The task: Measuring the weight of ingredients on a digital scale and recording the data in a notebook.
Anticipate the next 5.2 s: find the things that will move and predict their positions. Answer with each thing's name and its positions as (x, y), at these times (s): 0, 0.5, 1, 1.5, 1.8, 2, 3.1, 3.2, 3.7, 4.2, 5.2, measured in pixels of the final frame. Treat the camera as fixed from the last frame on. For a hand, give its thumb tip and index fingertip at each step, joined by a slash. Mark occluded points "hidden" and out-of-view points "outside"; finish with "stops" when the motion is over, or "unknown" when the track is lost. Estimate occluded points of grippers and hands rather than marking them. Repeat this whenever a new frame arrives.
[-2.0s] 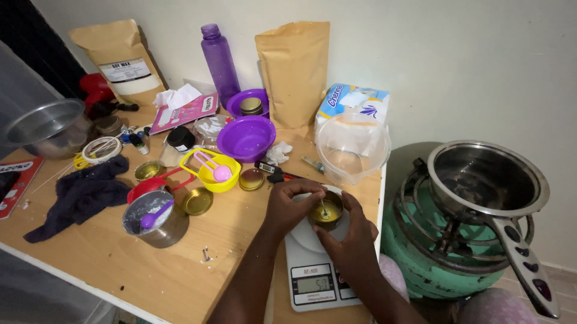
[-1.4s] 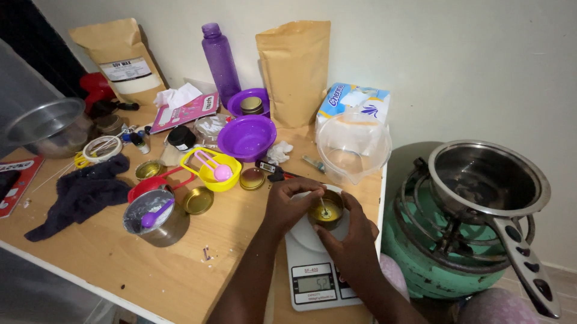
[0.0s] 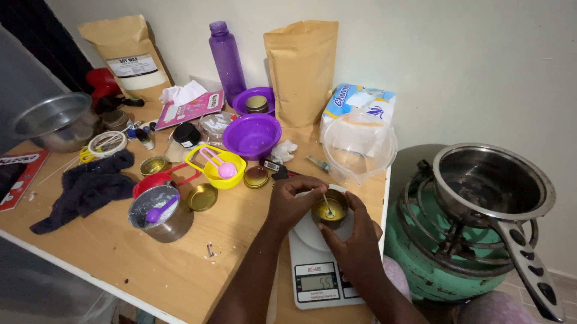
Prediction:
red exercise book: (18, 176) (18, 176) (18, 176) (18, 176) (18, 176) (18, 176) (18, 176) outside outside outside (116, 226)
black smartphone: (8, 180) (8, 180) (8, 180) (8, 180) (8, 180) (8, 180) (8, 180) (8, 180) outside (34, 177) (34, 177)
left hand: (325, 188)/(326, 189) (282, 159)/(292, 156) (187, 145)/(197, 135) (78, 164)/(90, 151) (31, 188)/(47, 179) (22, 197)/(36, 190) outside (0, 216)/outside outside outside (47, 289)/(80, 254)
right hand: (322, 228)/(347, 194) (326, 208)/(344, 176) (222, 180)/(223, 156) (124, 194)/(123, 171) (71, 231)/(73, 209) (61, 248)/(69, 225) (57, 252)/(59, 240) (54, 254)/(57, 241) (51, 254)/(53, 241) (50, 252)/(53, 242) (193, 279)/(184, 257)

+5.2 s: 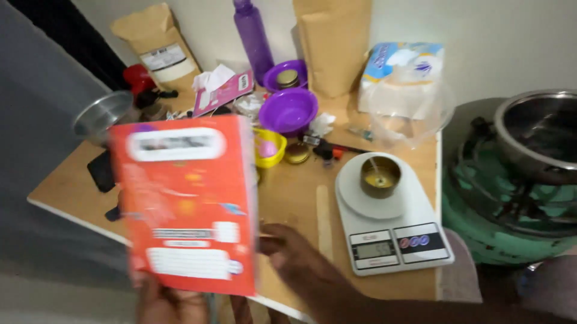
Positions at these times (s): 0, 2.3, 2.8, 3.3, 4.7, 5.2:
white digital scale: (389, 213) (389, 213) (389, 213) (389, 213) (350, 229) (303, 230)
red exercise book: (188, 205) (481, 224) (564, 242) (472, 241) (422, 243) (372, 242)
left hand: (138, 263)/(157, 232) (477, 285)/(496, 272) (536, 244)/(513, 213) (340, 213)/(340, 207) (278, 227)/(309, 211) (238, 226)/(272, 210)
right hand: (274, 254)/(257, 233) outside outside (519, 255)/(472, 253) (460, 252)/(418, 244) (402, 249)/(375, 228)

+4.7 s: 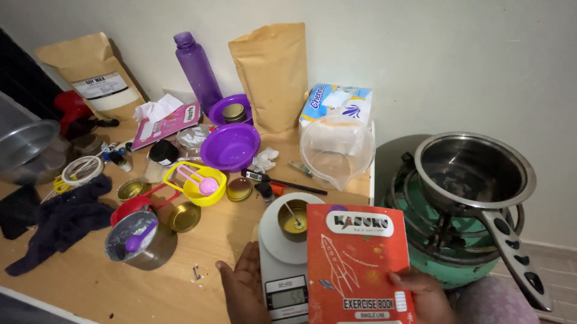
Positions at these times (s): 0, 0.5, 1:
white digital scale: (288, 259) (226, 269) (194, 264)
red exercise book: (359, 265) (307, 272) (269, 270)
left hand: (217, 265)/(253, 243) (171, 269)/(214, 245) (142, 263)/(186, 243)
right hand: (390, 272)/(357, 266) (332, 277)/(314, 255) (289, 264)/(276, 259)

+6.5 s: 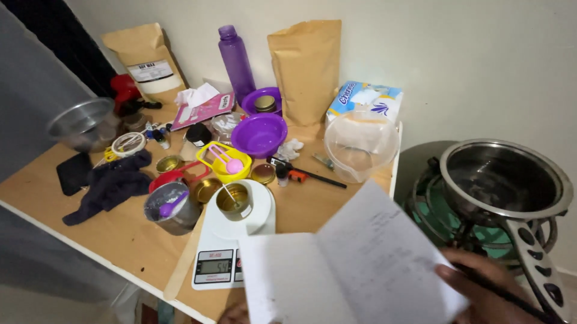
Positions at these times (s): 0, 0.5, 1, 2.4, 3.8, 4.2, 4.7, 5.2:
red exercise book: (347, 270) (370, 239) (346, 243) (326, 237) stops
black pen: (500, 290) (522, 314) (454, 286) (377, 245) (388, 262) (371, 259) (373, 240) (372, 240)
right hand: (441, 271)/(430, 258) (481, 313)/(474, 282) (414, 262)/(410, 247) (358, 234)/(367, 223) (347, 236)/(344, 242) (332, 250)/(333, 248) (341, 236)/(341, 236) (335, 242)/(340, 240)

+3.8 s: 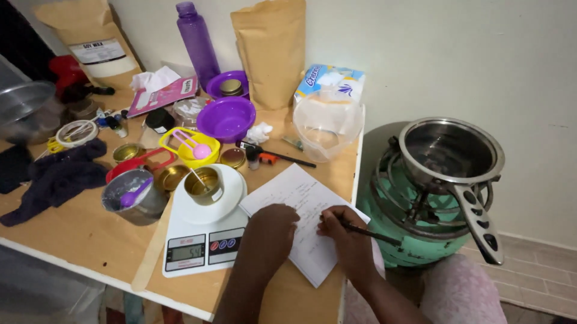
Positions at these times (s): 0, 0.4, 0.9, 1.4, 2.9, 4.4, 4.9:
red exercise book: (305, 219) (305, 219) (305, 219) (305, 219) (310, 216) (302, 210) (300, 208)
black pen: (365, 232) (350, 231) (351, 213) (349, 214) (372, 192) (342, 189) (393, 186)
left hand: (295, 225)/(300, 217) (304, 238)/(304, 213) (309, 238)/(307, 217) (303, 235)/(305, 230) (302, 269)/(327, 253) (325, 260)/(325, 239) (324, 259)/(329, 254)
right hand: (326, 212)/(323, 218) (312, 226)/(314, 224) (321, 212)/(320, 213) (315, 219)/(319, 217) (363, 198)/(357, 207) (342, 198)/(332, 195) (360, 176)/(345, 185)

